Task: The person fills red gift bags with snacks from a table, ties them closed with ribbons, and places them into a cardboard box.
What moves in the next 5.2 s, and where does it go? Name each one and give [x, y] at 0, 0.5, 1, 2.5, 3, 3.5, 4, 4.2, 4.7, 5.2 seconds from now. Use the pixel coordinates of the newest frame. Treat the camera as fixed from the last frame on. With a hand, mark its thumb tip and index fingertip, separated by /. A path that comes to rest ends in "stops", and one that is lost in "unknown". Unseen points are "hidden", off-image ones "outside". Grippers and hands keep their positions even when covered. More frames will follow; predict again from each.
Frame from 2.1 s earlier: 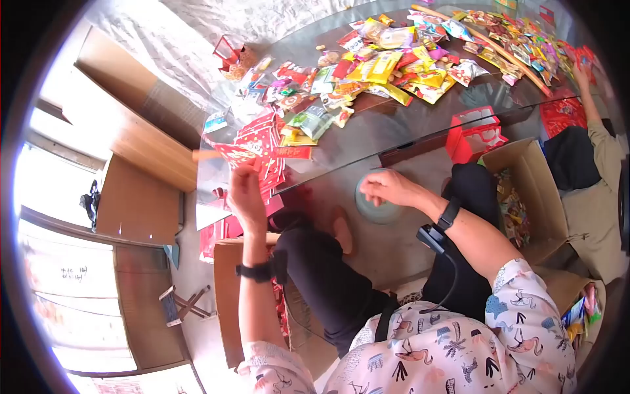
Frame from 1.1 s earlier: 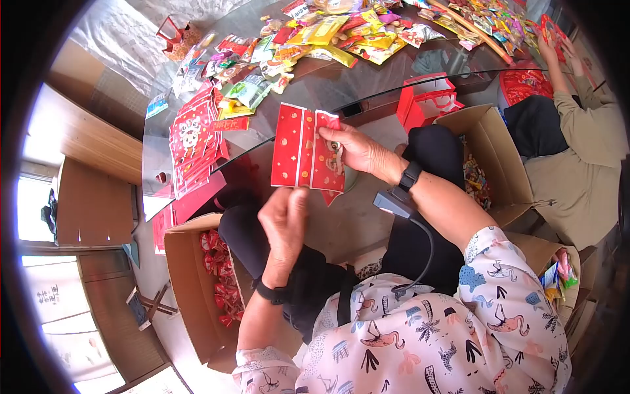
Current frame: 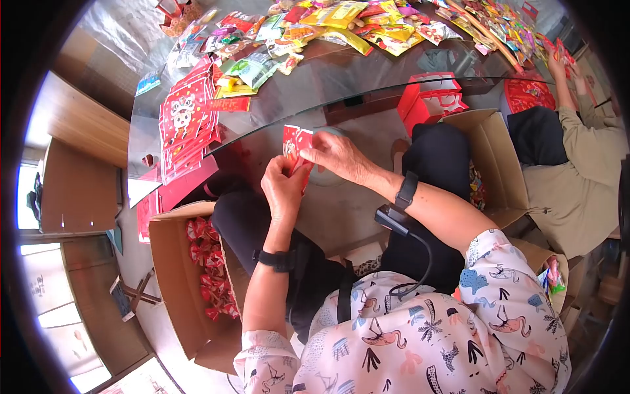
red lion-print gift bag: [297, 150] [309, 162] [306, 157] [323, 164] [327, 168] [332, 174] [336, 174] [330, 177] [311, 181] [314, 182]
left hand: [306, 166]/[292, 170] [299, 160]/[293, 165] [300, 163]/[294, 164] [333, 188]/[330, 181] [311, 174]/[307, 171] [314, 176]/[309, 164] [320, 181]/[324, 164] [316, 182]/[317, 163] [302, 177]/[302, 161] [300, 175]/[304, 158]
right hand: [304, 152]/[310, 152] [322, 143]/[323, 145] [316, 175]/[312, 170] [317, 185]/[308, 172] [328, 195]/[329, 198] [344, 155]/[344, 147] [336, 149]/[337, 145] [329, 156]/[330, 150] [322, 122]/[322, 120] [353, 34]/[343, 21]

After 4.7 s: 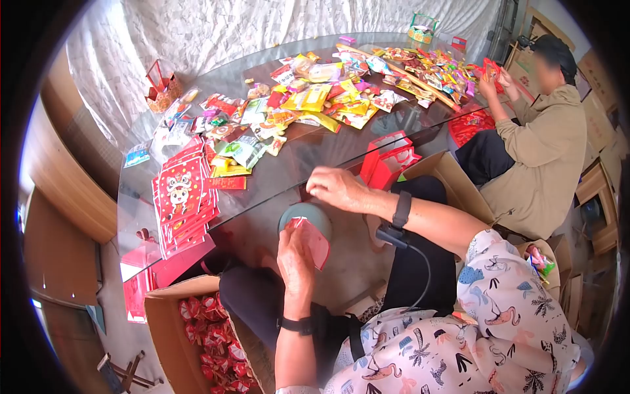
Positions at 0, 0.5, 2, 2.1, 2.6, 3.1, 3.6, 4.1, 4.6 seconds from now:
red lion-print gift bag: [311, 242] [314, 243] [353, 265] [348, 267] [339, 272] [343, 273] [342, 269] [340, 263] [322, 250]
large yellow snack packet: [307, 98] [307, 98] [329, 216] [328, 222] [327, 235] [335, 243] [333, 242] [326, 244] [345, 213]
left hand: [303, 240]/[302, 227] [301, 239]/[302, 224] [325, 237]/[328, 232] [319, 232]/[321, 225] [314, 233]/[319, 228] [317, 235]/[319, 225] [305, 238]/[315, 234] [303, 235]/[310, 228] [314, 240]/[303, 221]
right hand: [314, 192]/[313, 190] [326, 115]/[317, 104] [339, 214]/[331, 209] [336, 218]/[328, 214] [336, 209]/[325, 215] [335, 223]/[328, 223] [348, 211]/[342, 214] [344, 240]/[327, 229] [362, 216]/[352, 217]

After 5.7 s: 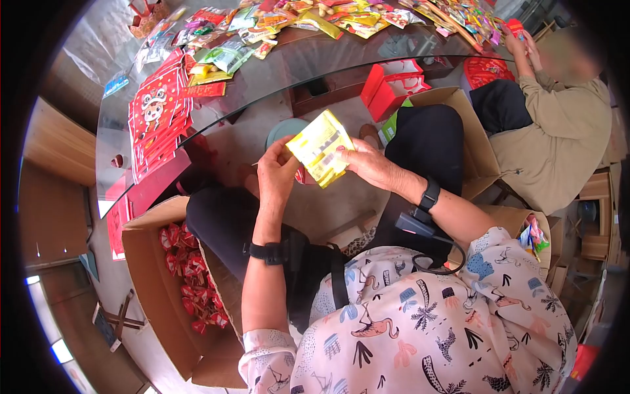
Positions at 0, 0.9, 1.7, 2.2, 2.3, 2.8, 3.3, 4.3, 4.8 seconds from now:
red lion-print gift bag: [302, 172] [311, 146] [320, 178] [314, 176] [314, 179] [317, 182] [321, 178] [322, 166] [318, 165]
large yellow snack packet: [321, 149] [343, 125] [335, 138] [334, 152] [331, 159] [329, 172] [332, 170] hidden hidden
left hand: [296, 156]/[291, 138] [315, 163]/[282, 150] [309, 162]/[314, 148] [307, 164]/[301, 148] [305, 163]/[299, 147] [307, 162]/[301, 150] [315, 165]/[310, 141] [315, 165]/[308, 139] [304, 171]/[307, 150]
right hand: [337, 151]/[324, 149] [356, 129]/[342, 123] [351, 137]/[337, 136] [348, 154]/[348, 144] [342, 158]/[342, 146] [341, 171]/[340, 162] [333, 163]/[328, 145] [331, 150]/[331, 134] [333, 154]/[336, 151]

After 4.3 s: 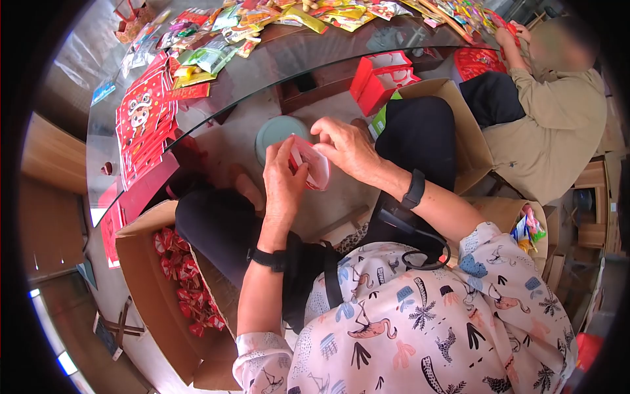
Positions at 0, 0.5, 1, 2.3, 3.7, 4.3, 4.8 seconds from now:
handful of peanuts: hidden hidden hidden [314, 0] outside [284, 2] [276, 2]
left hand: [303, 163]/[294, 137] [292, 169]/[294, 148] [292, 168]/[292, 149] [290, 165]/[293, 144] [294, 156]/[293, 141] stops
right hand: [318, 147]/[318, 131] [321, 151]/[324, 147] [338, 110]/[339, 104] [307, 3]/outside [294, 3]/outside [287, 11]/outside [283, 4]/[281, 0]

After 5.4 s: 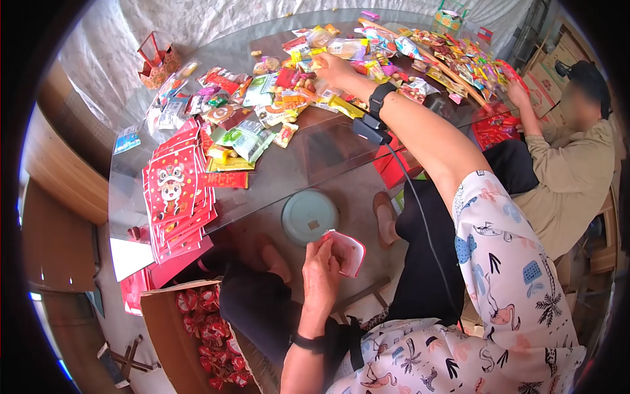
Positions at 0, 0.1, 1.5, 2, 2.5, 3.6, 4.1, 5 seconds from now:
handful of peanuts: [316, 65] [324, 60] [349, 255] [347, 259] [352, 260] hidden hidden hidden
small cream and red snack packet: [285, 135] [285, 135] [285, 135] [285, 135] [285, 135] [287, 137] [329, 215] hidden
small orange snack packet: hidden hidden hidden hidden hidden hidden [323, 131] [322, 117]
left hand: [330, 257]/[331, 239] [331, 254]/[331, 238] [335, 253]/[330, 235] [334, 257]/[333, 236] [336, 260]/[339, 242] [331, 263]/[333, 244] [325, 255]/[322, 237] [322, 257]/[318, 237]
right hand: [314, 72]/[313, 61] [317, 67]/[316, 61] [354, 261]/[341, 250] [364, 241]/[365, 232] [369, 240]/[373, 237] [290, 139]/[289, 129] [329, 220]/[328, 210] [321, 125]/[326, 116]

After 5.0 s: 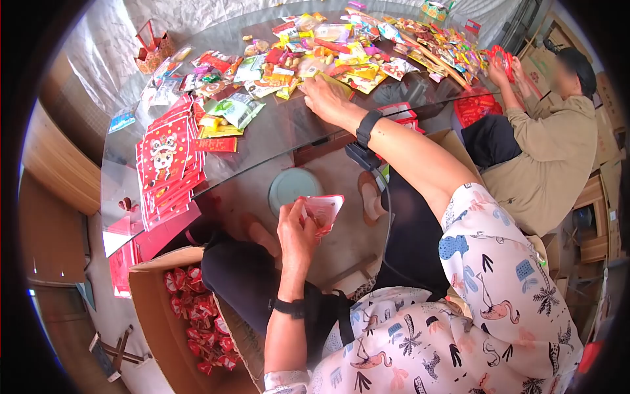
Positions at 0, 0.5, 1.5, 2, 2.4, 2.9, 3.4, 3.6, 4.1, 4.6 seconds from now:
red lion-print gift bag: [322, 213] [322, 215] [338, 219] [326, 214] [323, 213] stops
small orange snack packet: [306, 88] [344, 195] hidden hidden hidden hidden hidden hidden hidden hidden
left hand: [306, 217]/[301, 197] [308, 217]/[303, 196] [322, 228]/[325, 207] [309, 217]/[311, 196] [307, 217]/[306, 199] [309, 218]/[308, 195] [306, 218]/[309, 196] [305, 218]/[307, 196] stops
right hand: [306, 96]/[310, 88] [336, 193]/[341, 192] [351, 200]/[356, 201] [397, 118]/[395, 113] [402, 74]/[401, 63] [354, 58]/[355, 46] [321, 53]/[324, 46] [335, 43]/[333, 36] [284, 72]/[279, 53] [285, 62]/[281, 55]

